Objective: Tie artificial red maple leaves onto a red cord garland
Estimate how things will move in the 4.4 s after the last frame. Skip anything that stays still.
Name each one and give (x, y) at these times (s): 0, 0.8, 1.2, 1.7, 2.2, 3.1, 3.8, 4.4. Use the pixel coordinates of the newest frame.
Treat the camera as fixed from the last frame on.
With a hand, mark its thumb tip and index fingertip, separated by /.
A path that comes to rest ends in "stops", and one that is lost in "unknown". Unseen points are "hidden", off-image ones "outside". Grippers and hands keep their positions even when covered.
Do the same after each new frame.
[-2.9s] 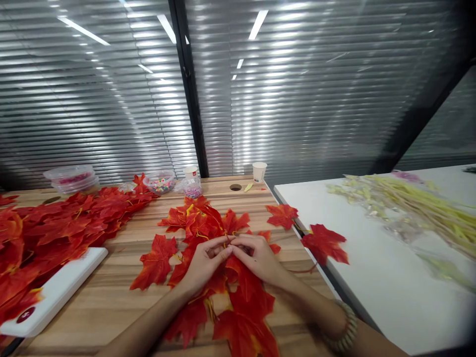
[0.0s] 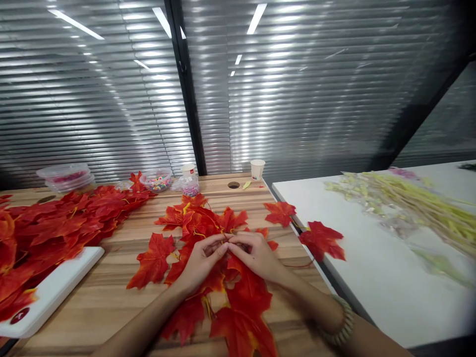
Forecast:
left hand: (229, 246)/(232, 237) (229, 246)/(233, 236) (230, 246)/(233, 236) (230, 246)/(234, 236) (229, 246)/(234, 236) (229, 246)/(234, 236) (228, 248)/(225, 238) (224, 247)/(225, 245)

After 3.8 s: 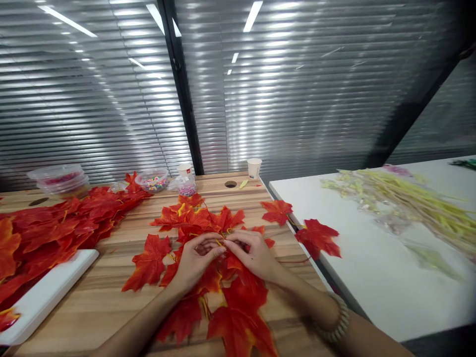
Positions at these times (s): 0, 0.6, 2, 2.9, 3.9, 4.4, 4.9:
red cord garland with maple leaves: (219, 258) (219, 257) (217, 256) (212, 251) (211, 247) (211, 247) (207, 251)
left hand: (224, 248)/(221, 238) (221, 247)/(221, 245) (217, 240)/(222, 241) (206, 230)/(209, 231) (168, 210)/(166, 211) (172, 212)/(172, 212) (172, 211)/(175, 212)
right hand: (227, 242)/(224, 250) (227, 243)/(224, 249) (229, 242)/(225, 245) (228, 243)/(223, 239) (238, 234)/(234, 229) (238, 238)/(230, 231) (237, 235)/(233, 237)

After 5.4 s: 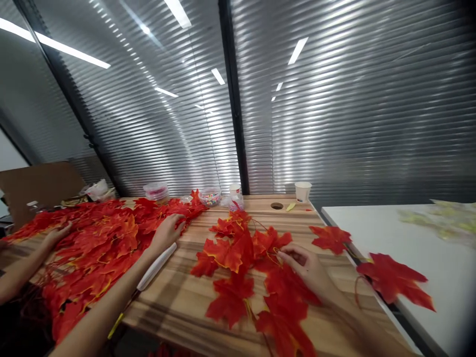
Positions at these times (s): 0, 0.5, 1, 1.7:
red maple leaf sprig: hidden (155, 217) (160, 205) (201, 296)
left hand: (185, 223)/(187, 219) (156, 229)/(162, 224) (157, 198)/(155, 200) (183, 304)/(193, 297)

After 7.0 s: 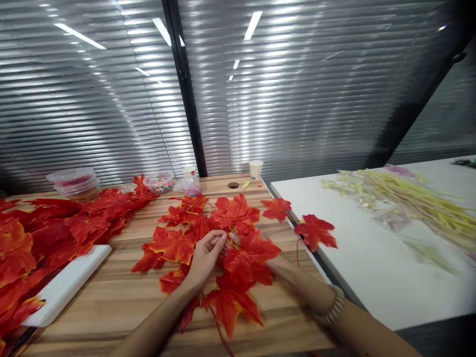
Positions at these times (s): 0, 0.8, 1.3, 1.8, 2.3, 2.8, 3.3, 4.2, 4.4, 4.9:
red cord garland with maple leaves: (216, 253) (216, 254) (216, 255) (214, 254) (214, 254) (212, 253) (211, 254) (207, 251) stops
red maple leaf sprig: (244, 243) (247, 248) (250, 255) (235, 239) (207, 233) (189, 218) (181, 223) (154, 240) stops
left hand: (228, 237)/(229, 238) (230, 239)/(226, 245) (233, 241)/(230, 248) (216, 227)/(215, 234) (195, 219)/(192, 223) (179, 220)/(175, 218) unknown
right hand: (257, 257)/(246, 259) (262, 257)/(250, 251) (263, 256)/(254, 251) (237, 243)/(231, 247) (229, 248)/(227, 252) (228, 260)/(222, 249) (229, 250)/(223, 245) (232, 240)/(233, 240) (232, 237)/(232, 239) (232, 237)/(235, 232)

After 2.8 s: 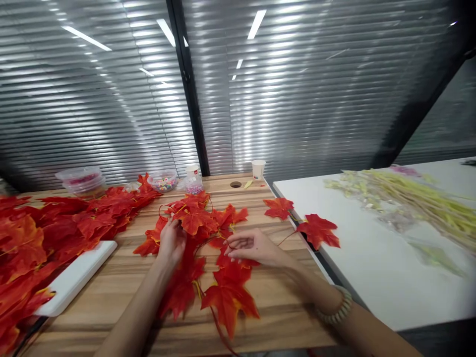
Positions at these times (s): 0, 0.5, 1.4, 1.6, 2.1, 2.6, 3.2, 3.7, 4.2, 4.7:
red cord garland with maple leaves: (214, 250) (214, 251) (210, 248) (207, 249) (207, 248) (205, 250) (217, 251) (218, 248) (217, 245) (214, 238)
red maple leaf sprig: (192, 215) (184, 220) (159, 234) (159, 234) (159, 234) (159, 234) hidden hidden hidden hidden
red maple leaf sprig: hidden hidden hidden (59, 236) (60, 232) (63, 220) (184, 226) (193, 229) (200, 238) (215, 274)
right hand: (230, 257)/(224, 246) (231, 247)/(225, 242) (234, 237)/(235, 237) (234, 235)/(234, 236) (234, 235)/(237, 230) (233, 236)/(233, 236) (235, 240)/(235, 239) (234, 240)/(234, 239) (233, 237)/(234, 238) (234, 235)/(232, 236)

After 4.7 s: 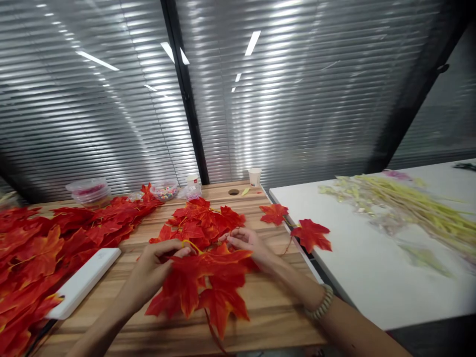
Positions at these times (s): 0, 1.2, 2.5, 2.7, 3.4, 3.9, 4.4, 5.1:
red cord garland with maple leaves: (212, 243) (209, 253) (212, 258) stops
red maple leaf sprig: (208, 270) (224, 237) (229, 241) stops
left hand: (194, 254)/(194, 263) (227, 240)/(225, 239) (233, 245)/(230, 247) (233, 244)/(230, 246) (234, 245)/(227, 249) (233, 245)/(226, 250) (232, 244)/(228, 245) (232, 244)/(229, 243)

